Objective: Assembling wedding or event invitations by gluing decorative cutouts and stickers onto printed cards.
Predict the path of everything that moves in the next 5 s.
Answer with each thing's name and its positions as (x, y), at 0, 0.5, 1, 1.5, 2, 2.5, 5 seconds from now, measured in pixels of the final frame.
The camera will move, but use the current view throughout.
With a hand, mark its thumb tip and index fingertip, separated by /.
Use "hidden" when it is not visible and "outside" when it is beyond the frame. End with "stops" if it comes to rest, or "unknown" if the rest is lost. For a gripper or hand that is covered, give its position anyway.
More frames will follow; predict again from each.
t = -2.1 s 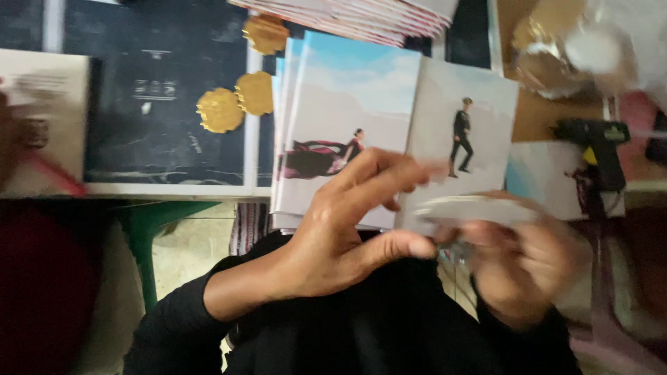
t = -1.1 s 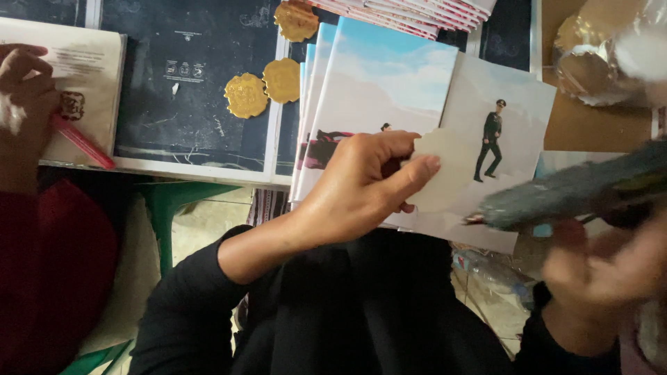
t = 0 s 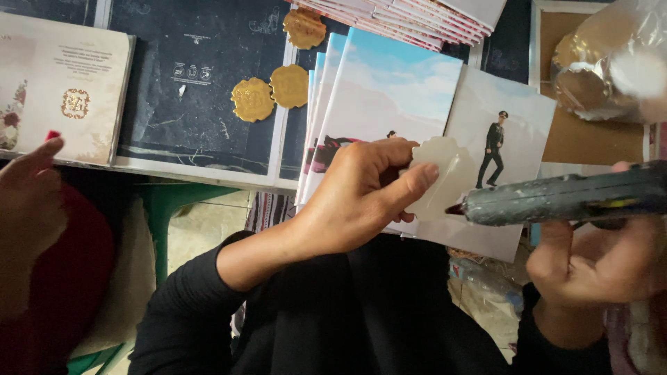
black hot glue gun: (594, 198) (616, 191) outside (640, 173) stops
gold scalloped seal with white back: (442, 177) (441, 190) (459, 170) (514, 231) (481, 126) (447, 147) hidden
gold scalloped seal with white back: (252, 100) (252, 100) (252, 100) (252, 100) (252, 100) (252, 100) (240, 72)
left hand: (434, 170)/(422, 191) (436, 181)/(415, 204) (435, 174)/(440, 184) (474, 210)/(484, 223) (400, 171)/(412, 114) (397, 176)/(434, 124) (244, 88)/(242, 59)
right hand: (554, 205)/(621, 173) (613, 206)/(638, 185) (628, 196)/outside (542, 201)/(511, 185) (506, 124)/(514, 102) (467, 136)/(466, 115) (587, 193)/(586, 206)

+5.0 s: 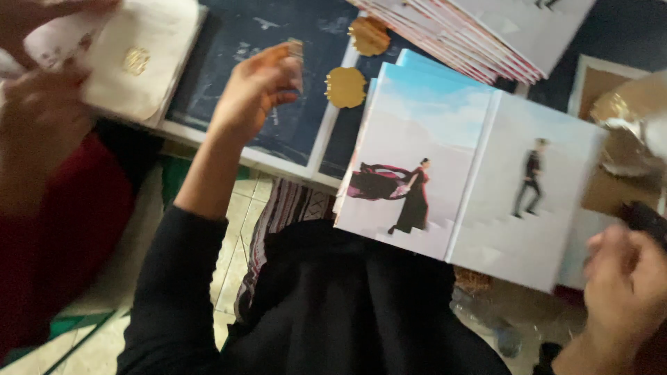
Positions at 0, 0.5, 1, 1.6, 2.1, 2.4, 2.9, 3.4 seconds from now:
black hot glue gun: (646, 221) (647, 223) (643, 220) (631, 213) (649, 213) (630, 237) (653, 230) (657, 213)
gold scalloped seal with white back: (295, 60) (330, 73) (502, 172) (500, 193) (496, 213) (488, 195) (500, 215) (546, 222)
left hand: (295, 75)/(296, 49) (318, 71)/(324, 54) (488, 150)/(489, 160) (493, 177)/(489, 187) (483, 194)/(486, 203) (477, 175)/(485, 185) (487, 194)/(486, 203) (492, 209)/(493, 213)
right hand: (605, 238)/(600, 251) (630, 235)/outside unknown

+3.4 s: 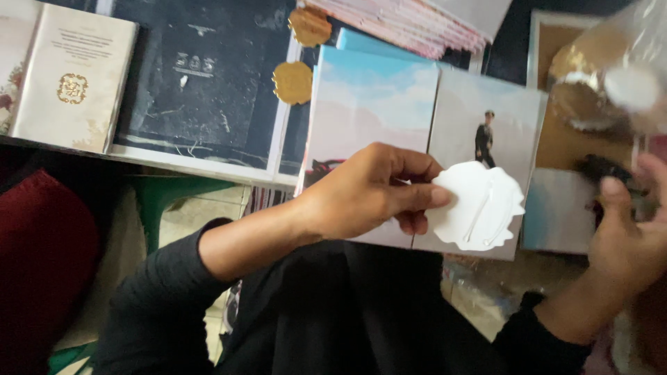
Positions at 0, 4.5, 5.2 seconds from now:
black hot glue gun: (613, 175) hidden (638, 178)
gold scalloped seal with white back: (310, 26) (477, 154) (483, 207)
left hand: (444, 196)/(450, 199) (444, 147)/(439, 162) (458, 193)/(437, 219)

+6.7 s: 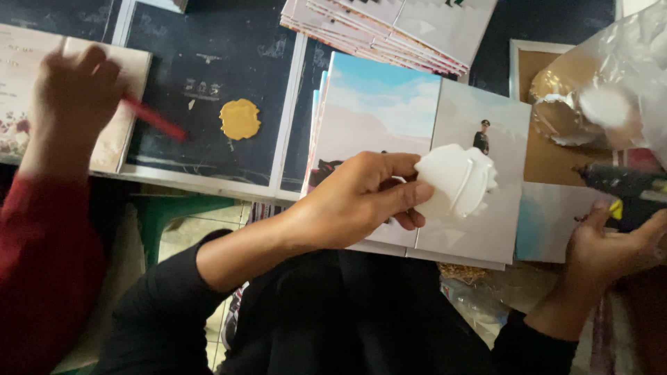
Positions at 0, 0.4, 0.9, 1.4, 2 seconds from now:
black hot glue gun: (636, 187) (573, 188) stops
gold scalloped seal with white back: (454, 182) (489, 223) (425, 159) (410, 165) (415, 156)
left hand: (430, 189)/(438, 195) (455, 213)/(458, 225) (395, 252)/(418, 153) (398, 266)/(406, 168) (401, 249)/(408, 153)
right hand: (607, 213)/(641, 207) (496, 203)/(500, 162) (442, 142)/(443, 130) (429, 151)/(427, 140) (452, 122)/(449, 115)

